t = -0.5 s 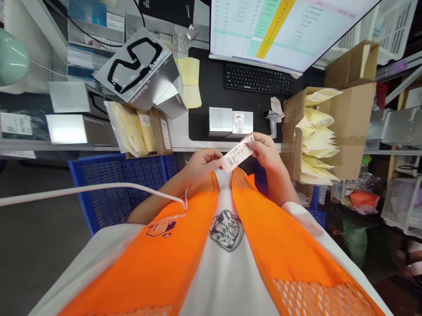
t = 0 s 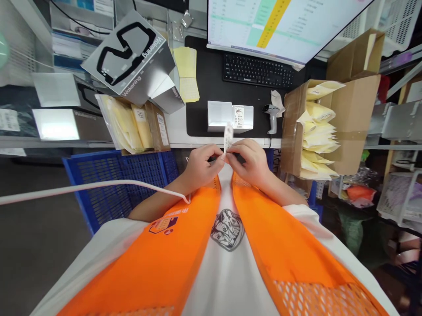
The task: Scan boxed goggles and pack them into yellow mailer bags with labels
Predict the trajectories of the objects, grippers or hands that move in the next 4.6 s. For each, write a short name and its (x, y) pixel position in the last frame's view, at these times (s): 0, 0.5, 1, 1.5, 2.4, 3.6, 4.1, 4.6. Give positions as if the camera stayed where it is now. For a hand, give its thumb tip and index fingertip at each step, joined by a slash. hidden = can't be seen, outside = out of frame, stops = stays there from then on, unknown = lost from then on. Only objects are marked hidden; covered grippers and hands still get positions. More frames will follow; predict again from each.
white barcode label: (228, 139) (216, 144) (214, 143) (248, 139) (234, 128) (222, 128) (225, 129) (217, 116)
left hand: (223, 155)/(221, 161) (225, 158)/(224, 163) (223, 157)/(222, 162) (185, 138)/(186, 140) (233, 145)/(228, 143) (212, 130)/(207, 130) (215, 135)/(212, 138) (214, 127)/(213, 129)
right hand: (230, 154)/(227, 153) (229, 156)/(225, 159) (229, 153)/(228, 158) (256, 142)/(256, 145) (239, 136)/(236, 140) (236, 129)/(236, 127) (237, 124)/(239, 127) (222, 102)/(221, 106)

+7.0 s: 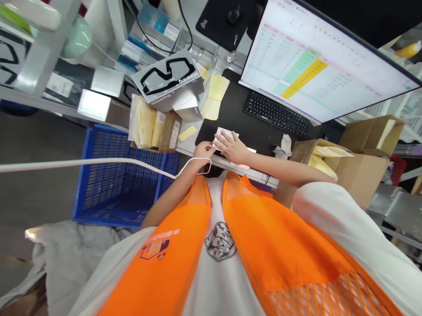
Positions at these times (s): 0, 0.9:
left hand: (214, 147)/(213, 150) (221, 151)/(228, 129)
right hand: (222, 153)/(212, 142) (222, 152)/(230, 131)

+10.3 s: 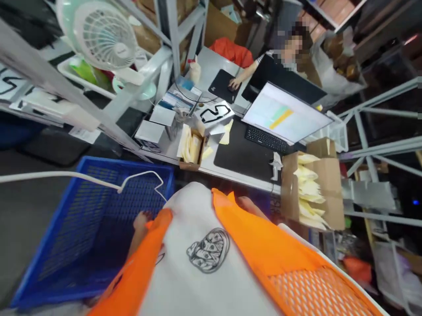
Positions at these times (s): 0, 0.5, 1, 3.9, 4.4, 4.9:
silver goggles box: (214, 116) (214, 116) (214, 116) (258, 134) (296, 165) (300, 164)
slim silver box: hidden hidden hidden (330, 211) (339, 168) (341, 164)

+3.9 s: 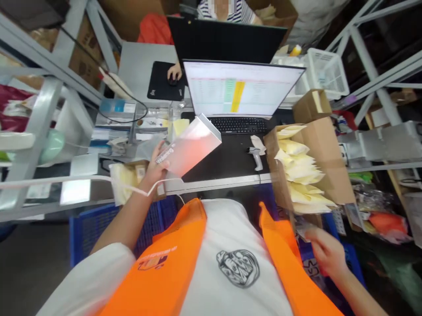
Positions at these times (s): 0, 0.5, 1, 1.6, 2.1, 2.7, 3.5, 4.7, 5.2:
silver goggles box: (190, 147) (241, 168) (237, 171) (220, 191) (221, 179) (210, 182) (123, 180) (182, 159) (182, 159)
slim silver box: (303, 230) (276, 162) (279, 158) hidden hidden (245, 175) (243, 158) (223, 153) (223, 153)
left hand: (169, 163)/(164, 141) (236, 183)/(224, 149) (229, 195)/(209, 164) (206, 181)/(213, 190) (213, 179)/(208, 174) (200, 185)/(187, 174) (122, 187)/(119, 177) unknown
right hand: (302, 234)/(303, 237) (278, 163)/(276, 173) (285, 155)/(277, 160) (255, 199)/(243, 175) (249, 187)/(241, 166) (250, 184)/(244, 163) (243, 170)/(246, 155) (333, 179)/(329, 174) unknown

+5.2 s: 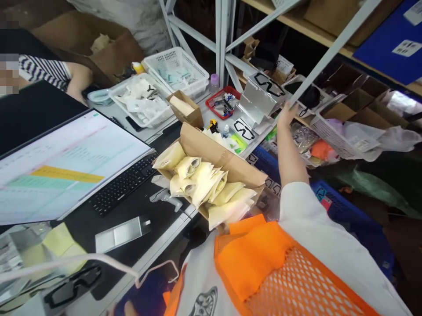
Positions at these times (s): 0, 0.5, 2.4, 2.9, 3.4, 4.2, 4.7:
silver goggles box: (244, 130) (244, 131) (102, 277) (120, 276) (95, 315) outside outside

